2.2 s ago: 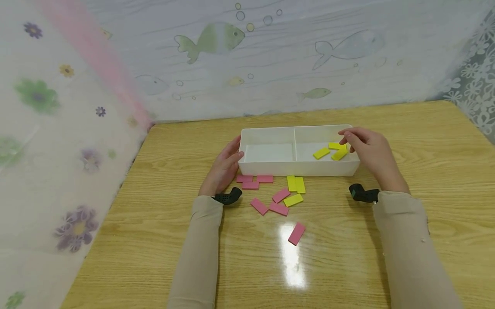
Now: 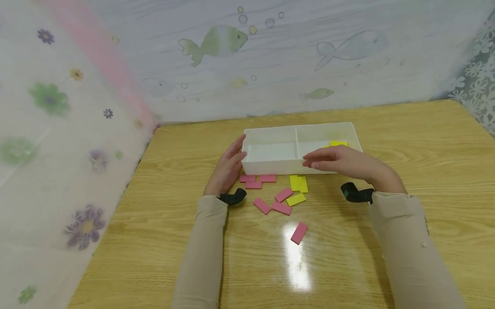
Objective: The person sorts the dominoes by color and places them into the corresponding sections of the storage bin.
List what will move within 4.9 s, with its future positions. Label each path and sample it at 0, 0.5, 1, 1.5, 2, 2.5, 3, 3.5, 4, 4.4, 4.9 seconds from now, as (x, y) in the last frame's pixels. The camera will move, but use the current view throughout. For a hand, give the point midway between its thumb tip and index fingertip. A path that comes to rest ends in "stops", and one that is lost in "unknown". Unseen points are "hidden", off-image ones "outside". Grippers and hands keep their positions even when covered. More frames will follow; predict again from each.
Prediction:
yellow domino: (303, 185) (303, 185) (301, 184) (303, 185) (303, 186) (302, 186) (302, 185) (303, 180) (305, 176) (309, 168) (318, 153)
right hand: (306, 163) (303, 172) (296, 185) (297, 187) (298, 187) (296, 185) (296, 180) (297, 177) (300, 170) (302, 162) (312, 147)

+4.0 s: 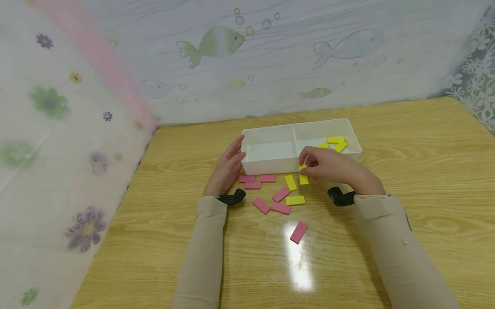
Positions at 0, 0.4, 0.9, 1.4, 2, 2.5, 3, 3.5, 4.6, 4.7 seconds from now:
yellow domino: (303, 175) (306, 167) (315, 153) (321, 147) (324, 141) (322, 139) (322, 135) (324, 135) (316, 147) (316, 147)
right hand: (298, 170) (300, 162) (309, 146) (320, 139) (324, 135) (321, 137) (317, 140) (317, 141) (322, 144) (318, 153)

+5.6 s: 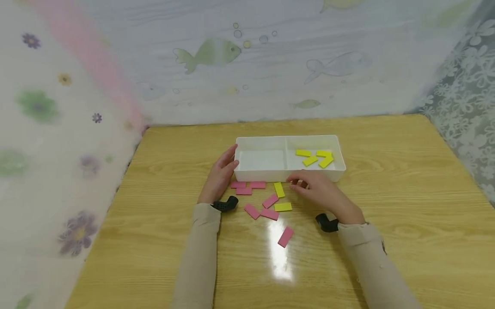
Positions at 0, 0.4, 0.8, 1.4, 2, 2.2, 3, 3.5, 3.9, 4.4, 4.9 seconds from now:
yellow domino: (283, 207) (283, 207) (283, 207) (285, 210) (285, 209) (287, 209) (287, 198) (288, 187) (290, 179) (291, 174) (297, 170)
right hand: (287, 184) (286, 193) (284, 199) (285, 207) (286, 211) (287, 209) (287, 199) (290, 190) (292, 184) (291, 180) (298, 173)

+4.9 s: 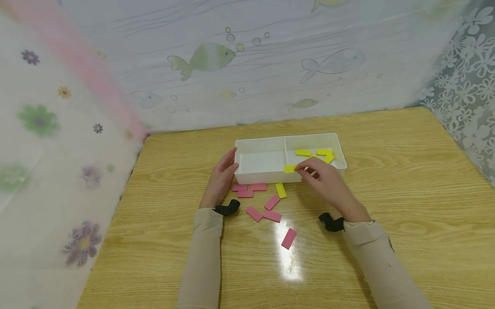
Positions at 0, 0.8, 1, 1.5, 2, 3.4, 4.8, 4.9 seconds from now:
yellow domino: (292, 169) (302, 161) (303, 160) (303, 161) hidden hidden hidden hidden
right hand: (295, 172) (304, 166) (305, 165) (305, 166) (305, 168) (294, 173) (279, 192) (278, 193)

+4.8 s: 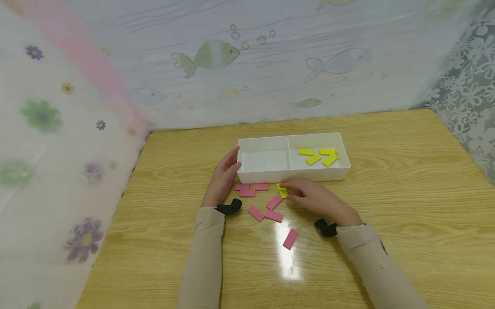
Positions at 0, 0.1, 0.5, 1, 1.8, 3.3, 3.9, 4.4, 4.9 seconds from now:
yellow domino: (282, 191) (283, 191) (287, 196) (288, 200) (290, 198) (287, 190) (286, 188) (286, 188) (286, 183)
right hand: (282, 192) (281, 193) (281, 197) (283, 199) (287, 196) (283, 187) (287, 191) (286, 188) (286, 183)

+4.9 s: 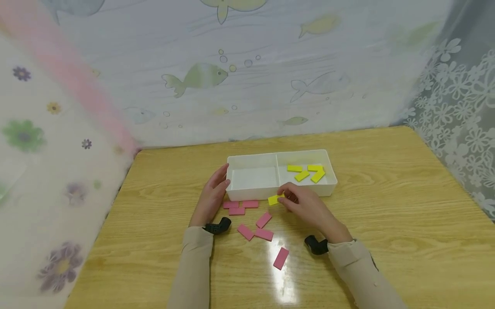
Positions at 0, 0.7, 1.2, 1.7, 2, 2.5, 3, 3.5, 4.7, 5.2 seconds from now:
yellow domino: (275, 199) (280, 188) (285, 184) (285, 177) (284, 180) (283, 181) (283, 180) (286, 178) (290, 177) (290, 177)
right hand: (276, 199) (282, 191) (285, 186) (286, 182) (286, 182) (285, 183) (286, 182) (290, 180) (292, 182) (302, 178)

